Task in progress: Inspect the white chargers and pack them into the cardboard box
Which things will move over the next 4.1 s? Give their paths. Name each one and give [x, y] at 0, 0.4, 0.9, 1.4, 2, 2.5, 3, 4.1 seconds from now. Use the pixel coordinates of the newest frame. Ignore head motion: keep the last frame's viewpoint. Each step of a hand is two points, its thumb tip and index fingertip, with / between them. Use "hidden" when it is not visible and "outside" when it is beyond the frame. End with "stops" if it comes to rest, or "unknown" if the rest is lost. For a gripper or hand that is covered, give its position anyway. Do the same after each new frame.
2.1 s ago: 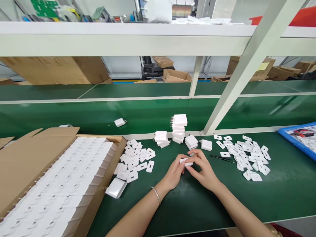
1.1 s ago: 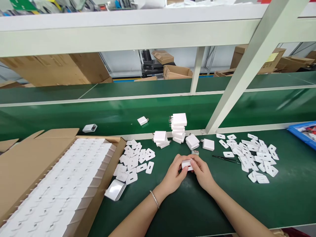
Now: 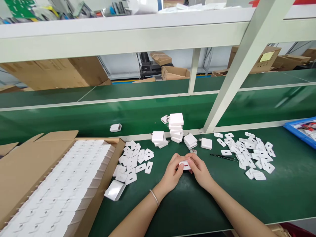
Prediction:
white charger: [185, 165] [182, 160] [179, 158] [156, 155] [157, 153] [164, 152] [165, 150] [164, 148]
stack of white chargers: [176, 120] [176, 120] [176, 120] [185, 148] [173, 161] stops
white charger: [165, 119] [165, 119] [165, 119] [165, 119] [165, 119] [196, 112] [218, 107] [231, 119]
left hand: [184, 163]/[190, 160] [177, 156]/[184, 156] [173, 154]/[181, 153] [150, 159]/[156, 148] [151, 156]/[156, 147] [157, 151]/[165, 146] [158, 148]/[167, 145] [158, 148]/[166, 142]
right hand: [187, 158]/[184, 160] [184, 146]/[193, 124] [173, 130]/[181, 104] [180, 156]/[187, 134] [195, 175]/[190, 153] unknown

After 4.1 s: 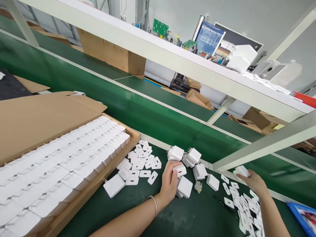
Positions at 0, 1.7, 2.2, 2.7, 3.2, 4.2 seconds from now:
white charger: [180, 170] hidden hidden [179, 224] [167, 228] [163, 231]
white charger: [242, 172] hidden hidden [221, 180] stops

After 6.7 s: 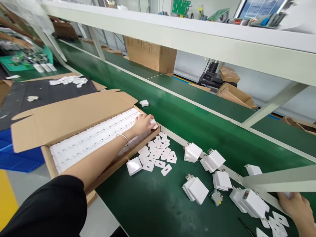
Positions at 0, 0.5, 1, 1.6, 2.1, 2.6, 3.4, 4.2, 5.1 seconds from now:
white charger: hidden hidden outside outside hidden hidden [203, 225] outside outside
white charger: [253, 170] [253, 170] [253, 170] [315, 211] hidden hidden [200, 217] [197, 218] [197, 218]
white charger: [144, 103] [144, 103] [144, 103] [144, 103] [144, 103] [188, 132] hidden hidden hidden
left hand: [155, 124]/[154, 120] [154, 126]/[151, 121] [154, 127]/[152, 121] [153, 126]/[154, 123] [149, 126]/[153, 123] [188, 131]/[185, 124] [191, 171]/[193, 157] outside outside

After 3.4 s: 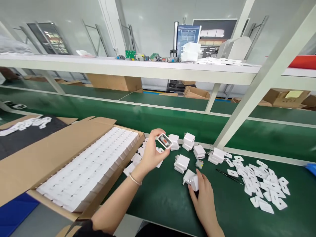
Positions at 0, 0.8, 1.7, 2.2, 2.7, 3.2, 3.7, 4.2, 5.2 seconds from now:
white charger: [195, 183] [198, 189] stops
white charger: [164, 141] [201, 223] [187, 212] [187, 208] [183, 204] [182, 204] [184, 203] stops
black tweezers: [229, 176] [229, 176] [229, 176] [229, 176] [229, 176] [222, 180] [231, 203] [212, 219] [211, 214]
left hand: [168, 145]/[165, 134] [189, 215]/[194, 193] [177, 206]/[183, 199] [178, 204]/[183, 198] [173, 206]/[178, 193] [180, 219]/[176, 195] [184, 215]/[176, 196] [183, 213]/[176, 195] [183, 212]/[176, 195]
right hand: [191, 184]/[196, 170] [194, 207]/[189, 199] [182, 212]/[181, 201] [183, 209]/[180, 198] [224, 186]/[222, 192] [224, 183]/[224, 178] [227, 196]/[224, 200] [206, 210]/[197, 212] [207, 207]/[197, 208]

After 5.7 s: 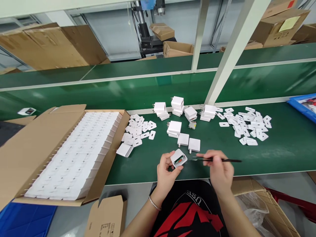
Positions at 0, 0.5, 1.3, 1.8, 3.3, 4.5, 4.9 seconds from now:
black tweezers: [217, 159] [218, 140] [219, 125] stops
white charger cover plate: hidden hidden [228, 129] [181, 160] [179, 164] hidden hidden
white charger: hidden hidden hidden [91, 106] [91, 106] [140, 94] [127, 96]
white charger: hidden hidden hidden hidden [95, 98] [95, 98] [107, 95]
left hand: [182, 164]/[174, 154] [176, 160]/[174, 151] [175, 160]/[177, 152] [173, 159]/[178, 151] [175, 161]/[181, 155] unknown
right hand: [213, 153]/[203, 155] [223, 135]/[213, 126] [225, 132]/[226, 130] [180, 162]/[175, 158] [180, 160]/[179, 156] [145, 99]/[145, 96] [131, 100]/[131, 95]

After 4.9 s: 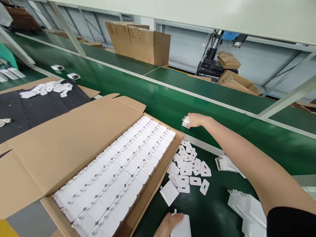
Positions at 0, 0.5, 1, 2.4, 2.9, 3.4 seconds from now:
white charger: hidden [182, 235] [188, 234] [102, 229] [99, 227] outside
white charger: [187, 120] [234, 133] [314, 201] outside stops
white charger: [186, 125] [237, 146] outside [299, 199] stops
right hand: [188, 126]/[188, 120] [231, 140]/[225, 131] [308, 204]/[305, 196] unknown

